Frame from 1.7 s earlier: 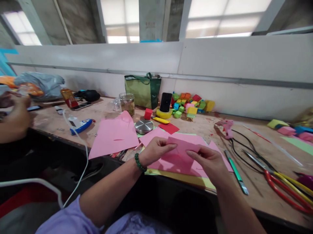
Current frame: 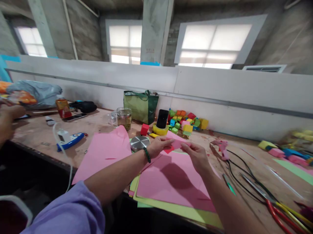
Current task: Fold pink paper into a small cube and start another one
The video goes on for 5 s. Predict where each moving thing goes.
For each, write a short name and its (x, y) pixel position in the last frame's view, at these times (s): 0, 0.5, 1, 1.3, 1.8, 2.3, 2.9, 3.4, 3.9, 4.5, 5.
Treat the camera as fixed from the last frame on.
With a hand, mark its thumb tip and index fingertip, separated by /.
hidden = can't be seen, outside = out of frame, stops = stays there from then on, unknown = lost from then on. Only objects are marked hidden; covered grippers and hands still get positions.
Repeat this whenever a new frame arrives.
small folded pink paper: (176, 140) (176, 144) (179, 150) (178, 155) (174, 151) (179, 144) (178, 142) (178, 144) (174, 145) (176, 145) (177, 146)
left hand: (176, 140)/(175, 144) (174, 143)/(175, 144) (175, 146)/(170, 153) (175, 146)/(173, 154) (173, 145)/(174, 147) (175, 150)/(179, 147) (175, 147)/(177, 149) (176, 146)/(176, 139) (174, 142)/(175, 147) (173, 140)/(179, 147) (178, 150)/(176, 152)
right hand: (181, 143)/(180, 146) (179, 147)/(178, 147) (189, 143)/(190, 151) (180, 150)/(181, 154) (180, 161)/(176, 154) (182, 154)/(180, 140) (183, 150)/(181, 149) (182, 147)/(184, 147) (178, 152)/(184, 153) (181, 148)/(185, 151) (180, 148)/(181, 149)

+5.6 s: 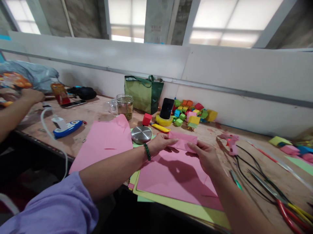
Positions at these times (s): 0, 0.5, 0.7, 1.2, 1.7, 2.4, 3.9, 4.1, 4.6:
small folded pink paper: (182, 142) (184, 143) (184, 143) (184, 144) (182, 143) (182, 144) (184, 147) (186, 151) (190, 153)
left hand: (182, 139)/(180, 144) (183, 142)/(179, 145) (182, 141)/(179, 145) (179, 142)/(175, 142) (180, 142)/(176, 143) (179, 141)/(175, 141) (183, 148)/(183, 156) (184, 153)/(188, 155) (185, 152)/(194, 153)
right hand: (187, 144)/(186, 143) (187, 146)/(187, 143) (187, 146)/(188, 144) (188, 147)/(187, 142) (184, 146)/(183, 142) (184, 148)/(184, 141) (189, 146)/(188, 139) (190, 150)/(189, 147) (193, 153)/(192, 148)

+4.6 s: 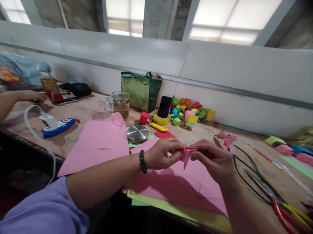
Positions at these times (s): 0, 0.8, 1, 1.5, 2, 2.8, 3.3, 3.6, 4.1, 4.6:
small folded pink paper: (188, 154) (187, 158) (187, 158) (187, 160) (189, 160) (189, 161) (189, 161) (190, 160) (189, 160) (186, 160)
left hand: (182, 153)/(192, 154) (186, 158)/(187, 158) (185, 158)/(186, 159) (184, 157)/(187, 161) (186, 161)/(190, 165) (186, 161)/(189, 163) (185, 159)/(187, 164) (189, 162)/(194, 161) (186, 158)/(190, 161) (183, 157)/(189, 157)
right hand: (191, 153)/(190, 149) (189, 157)/(190, 154) (189, 158)/(189, 155) (189, 159)/(191, 158) (189, 161)/(190, 158) (190, 161)/(189, 159) (190, 157)/(190, 157) (191, 157)/(191, 156) (189, 158)/(190, 156) (192, 158)/(191, 156)

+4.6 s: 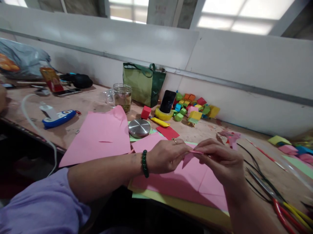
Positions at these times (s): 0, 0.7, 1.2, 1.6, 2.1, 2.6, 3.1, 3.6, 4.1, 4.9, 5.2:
small folded pink paper: (189, 157) (190, 160) (191, 159) (190, 156) (189, 157) (188, 165) (197, 162) (191, 159) (189, 157) stops
left hand: (186, 153)/(193, 153) (189, 152)/(192, 157) (190, 150)/(194, 153) (194, 152)/(195, 152) (187, 152)/(196, 153) (190, 155)/(185, 163) (193, 155)/(185, 163) (190, 153)/(180, 161) (189, 154)/(183, 160) (192, 158)/(189, 168) (188, 158)/(187, 166)
right hand: (195, 155)/(195, 153) (196, 153)/(197, 155) (195, 152)/(196, 151) (196, 152)/(196, 151) (196, 153)/(196, 153) (190, 150)/(191, 156) (200, 141)/(200, 147) (194, 141)/(195, 147) (193, 138)/(192, 144) (194, 138)/(195, 142) (196, 137)/(197, 142)

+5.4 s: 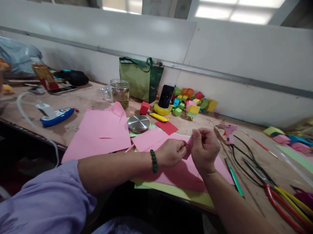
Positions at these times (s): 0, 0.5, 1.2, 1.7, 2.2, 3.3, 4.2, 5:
small folded pink paper: (188, 148) (187, 146) (184, 141) (181, 135) (178, 134) (180, 139) (182, 146) (179, 140)
left hand: (187, 147)/(184, 155) (186, 145)/(186, 154) (187, 134)/(190, 137) (190, 134)/(189, 132) (193, 138)/(187, 142) unknown
right hand: (194, 129)/(196, 134) (190, 129)/(190, 134) (192, 141)/(192, 140) (186, 141)/(185, 143) (184, 142)/(183, 144) (184, 141)/(183, 144) (188, 147)/(190, 152) (182, 145)/(183, 150)

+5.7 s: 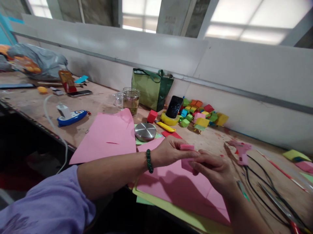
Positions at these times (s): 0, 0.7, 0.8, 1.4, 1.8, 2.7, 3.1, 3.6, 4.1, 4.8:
small folded pink paper: (188, 156) (189, 157) (188, 157) (185, 164) (185, 164) (184, 173) (188, 168) (193, 159) (192, 163) (192, 154)
left hand: (202, 156)/(190, 160) (197, 145)/(189, 152) (196, 146)/(183, 152) (188, 154)/(171, 154) (185, 155)/(183, 157) (184, 168)/(180, 170) (180, 159)/(182, 161) (182, 151)/(193, 145) (193, 154)/(194, 154) (203, 157)/(202, 159)
right hand: (192, 162)/(191, 168) (194, 161)/(192, 164) (192, 161)/(191, 165) (189, 165)/(191, 173) (189, 166)/(192, 174) (187, 172)/(191, 180) (191, 168)/(197, 177) (195, 161)/(199, 168) (193, 161)/(197, 169) (193, 160)/(193, 163)

